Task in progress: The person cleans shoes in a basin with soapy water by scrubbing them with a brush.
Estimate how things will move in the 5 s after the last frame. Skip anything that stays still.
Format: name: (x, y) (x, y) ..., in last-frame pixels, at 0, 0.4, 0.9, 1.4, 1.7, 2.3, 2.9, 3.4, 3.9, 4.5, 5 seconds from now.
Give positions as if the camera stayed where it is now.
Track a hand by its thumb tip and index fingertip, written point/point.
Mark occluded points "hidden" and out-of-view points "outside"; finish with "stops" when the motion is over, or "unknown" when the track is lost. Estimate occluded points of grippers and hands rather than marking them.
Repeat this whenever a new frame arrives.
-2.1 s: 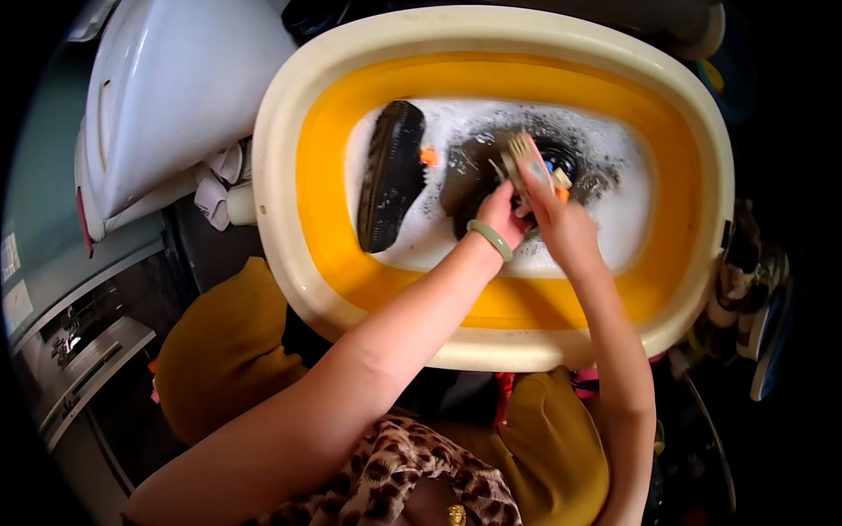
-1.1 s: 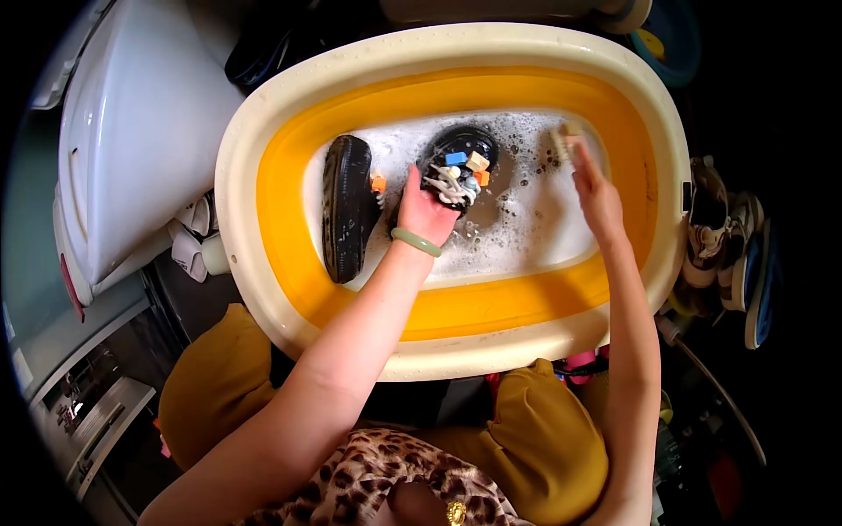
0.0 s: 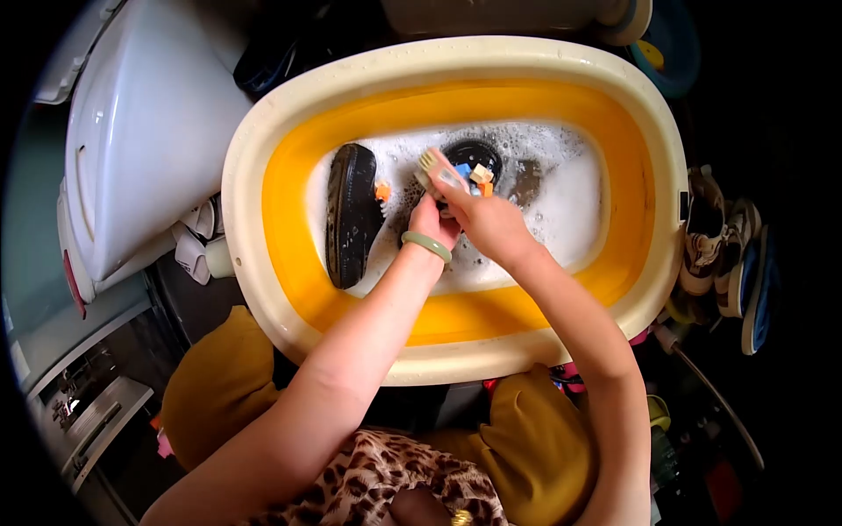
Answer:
black sandal with colorful charms: (463, 184) (465, 187) (447, 191) (470, 189) (471, 196) (445, 187) (447, 185) (447, 185) (445, 186) (441, 186) (452, 194)
pink scrub brush: (443, 176) (445, 179) (511, 221) (469, 205) (477, 178) (574, 174) (476, 147) (506, 194) (568, 168) (461, 142) (585, 169)
left hand: (422, 159)/(438, 155) (420, 158)/(443, 157) (456, 174)/(450, 168) (442, 155)/(456, 152) (450, 157)/(463, 155) (436, 165)/(446, 161) (441, 162)/(444, 155) (438, 168)/(445, 164) (433, 170)/(437, 163) (429, 150)/(442, 150) (436, 153)/(445, 162)
right hand: (451, 191)/(431, 162) (457, 186)/(435, 161) (510, 229)/(507, 205) (469, 228)/(460, 197) (478, 201)/(469, 171) (550, 187)/(551, 163) (482, 150)/(478, 125) (501, 215)/(500, 180) (555, 172)/(556, 148) (467, 149)/(449, 131) (568, 180)/(564, 158)

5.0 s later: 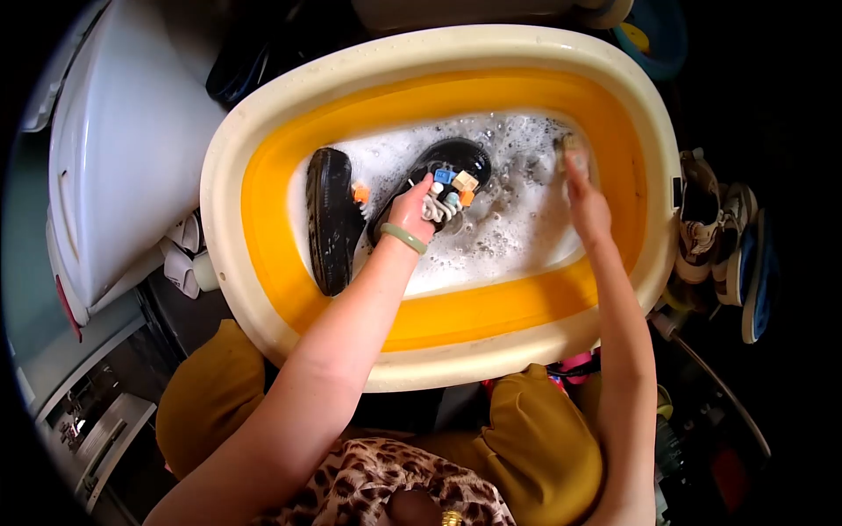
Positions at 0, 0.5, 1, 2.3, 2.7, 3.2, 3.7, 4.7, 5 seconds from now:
pink scrub brush: (574, 158) (469, 141) (488, 146) (455, 169) (449, 182) (452, 155) (480, 139) (534, 162) (481, 155)
left hand: (416, 150)/(426, 159) (414, 156)/(425, 164) (416, 154)/(427, 163) (410, 149)/(430, 152) (406, 148)/(427, 150) (404, 148)/(425, 153) (403, 150)/(421, 153) (385, 151)/(419, 154) (398, 156)/(444, 154)
right hand: (556, 170)/(551, 147) (469, 137)/(458, 119) (486, 149)/(475, 132) (459, 186)/(443, 160) (464, 203)/(439, 172) (459, 167)/(442, 143) (485, 151)/(467, 129) (521, 189)/(512, 158) (476, 171)/(466, 142)

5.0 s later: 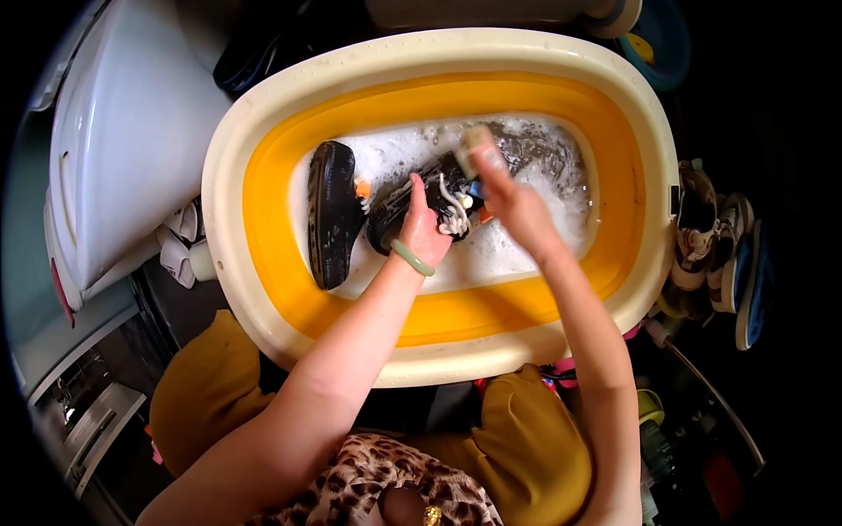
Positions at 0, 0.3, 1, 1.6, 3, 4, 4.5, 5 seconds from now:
black sandal with colorful charms: (429, 201) (438, 197) (442, 199) (449, 192) (448, 180) (486, 196) (480, 196) (461, 192)
pink scrub brush: (483, 155) (461, 189) (454, 175) (538, 180) (544, 178) hidden hidden (461, 220)
left hand: (401, 152)/(445, 153) (402, 148)/(452, 157) (465, 194)/(466, 182) (445, 159)/(460, 161) (396, 157)/(432, 156) (493, 212)/(462, 191) (470, 207)/(447, 180) (443, 170)/(435, 167)
right hand: (477, 170)/(468, 142) (470, 211)/(453, 184) (464, 197)/(442, 167) (523, 200)/(519, 174) (541, 183)/(553, 151) (491, 166)/(492, 172) (493, 184)/(487, 181) (472, 228)/(456, 204)

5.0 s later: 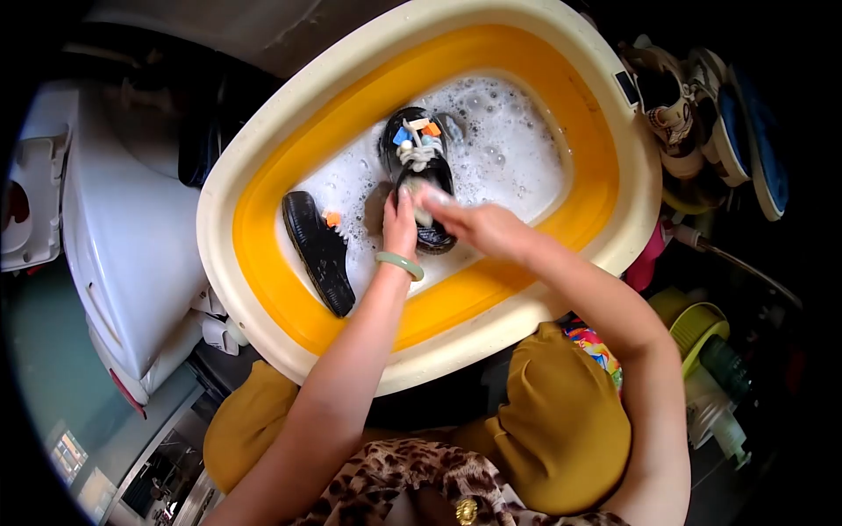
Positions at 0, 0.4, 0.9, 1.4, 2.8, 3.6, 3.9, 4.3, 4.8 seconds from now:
black sandal with colorful charms: (420, 178) (416, 178) (423, 178) (426, 174) (385, 229) (328, 232) stops
black sandal with colorful charms: (318, 251) (318, 251) (318, 251) (318, 251) (318, 251) (330, 237) (327, 265) (386, 263) (441, 182)
pink scrub brush: (428, 203) (431, 227) (452, 236) (469, 226) (524, 267) (528, 244) (523, 247) (550, 232) (539, 125)
left hand: (395, 166)/(395, 165) (391, 166)/(384, 165) (407, 170)/(375, 158) (411, 181)/(371, 158) (351, 264)/(334, 230) (337, 247)/(288, 228) (322, 267)/(309, 239) (363, 275)/(360, 221) (401, 188)/(391, 171)
right hand: (442, 205)/(417, 191) (444, 228)/(420, 205) (475, 228)/(447, 222) (498, 230)/(464, 221) (552, 273)/(513, 246) (566, 265)/(525, 232) (559, 271)/(525, 233) (580, 252)/(545, 210) (546, 136)/(528, 109)

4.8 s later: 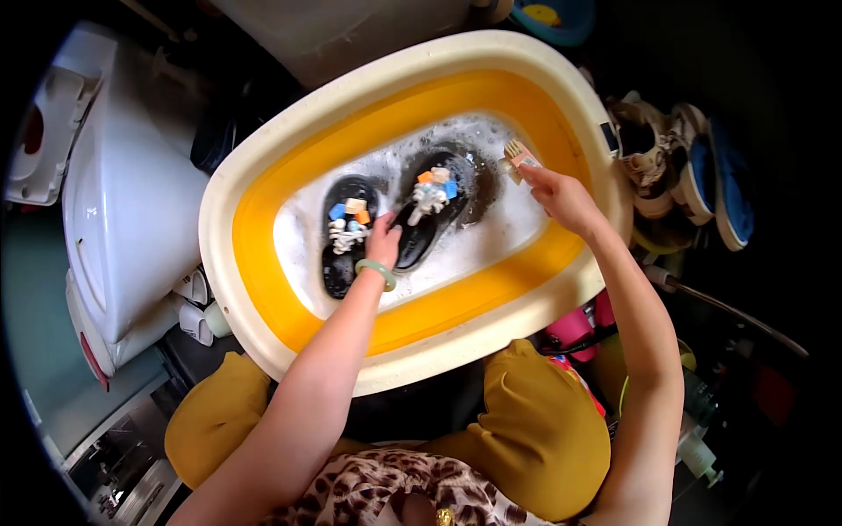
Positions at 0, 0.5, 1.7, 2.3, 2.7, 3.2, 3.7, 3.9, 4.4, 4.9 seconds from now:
black sandal with colorful charms: (428, 206) (389, 217) (408, 194) stops
pink scrub brush: (522, 162) (464, 181) (387, 178) (450, 173) (413, 181) (423, 209) (412, 216) (382, 178) (384, 166) (388, 168)
left hand: (390, 207)/(383, 192) (347, 213)/(350, 221) (374, 169)/(387, 166) (371, 170)/(390, 164) (377, 164)/(394, 156) (371, 174)/(389, 167) (369, 176)/(388, 170) (369, 172)/(379, 159) (372, 169)/(384, 157) (368, 170)/(385, 156)
right hand: (527, 171)/(515, 147) (471, 189)/(455, 156) (397, 190)/(373, 171) (446, 188)/(432, 155) (420, 189)/(403, 163) (436, 222)/(418, 200) (423, 227)/(400, 207) (390, 179)/(375, 163) (395, 167)/(376, 151) (401, 176)/(382, 156)

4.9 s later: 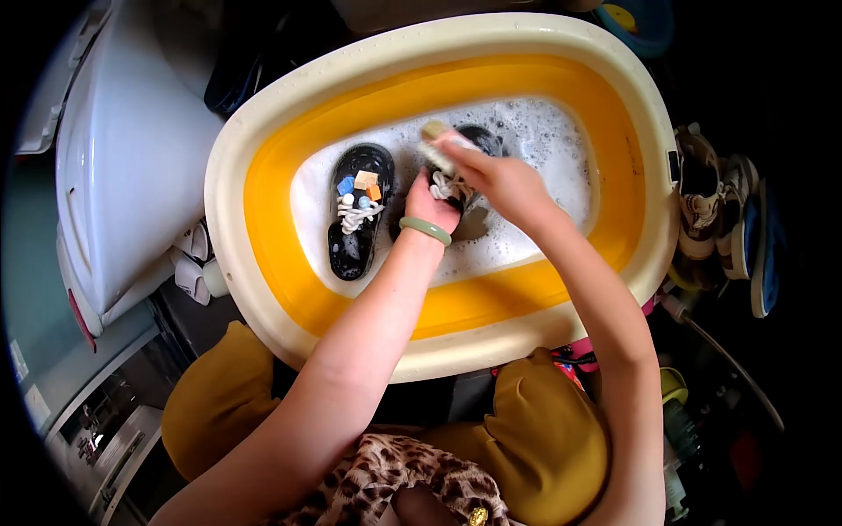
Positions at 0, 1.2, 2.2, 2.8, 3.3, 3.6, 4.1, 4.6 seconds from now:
black sandal with colorful charms: (453, 179) (450, 188) (459, 202) (438, 198) (447, 199) (442, 194) (447, 184) (459, 193)
pink scrub brush: (445, 147) (498, 149) (470, 191) (520, 166) (433, 215) (454, 188) (523, 148) (460, 189)
left hand: (415, 142)/(435, 129) (473, 171)/(478, 171) (473, 186)/(473, 189) (463, 184)/(459, 199) (467, 178)/(458, 183) (466, 174)/(473, 178) stops
right hand: (458, 159)/(441, 132) (494, 160)/(487, 131) (486, 208)/(466, 178) (517, 185)/(513, 151) (460, 234)/(431, 205) (469, 211)/(452, 181) (524, 165)/(516, 135) (471, 206)/(454, 179)

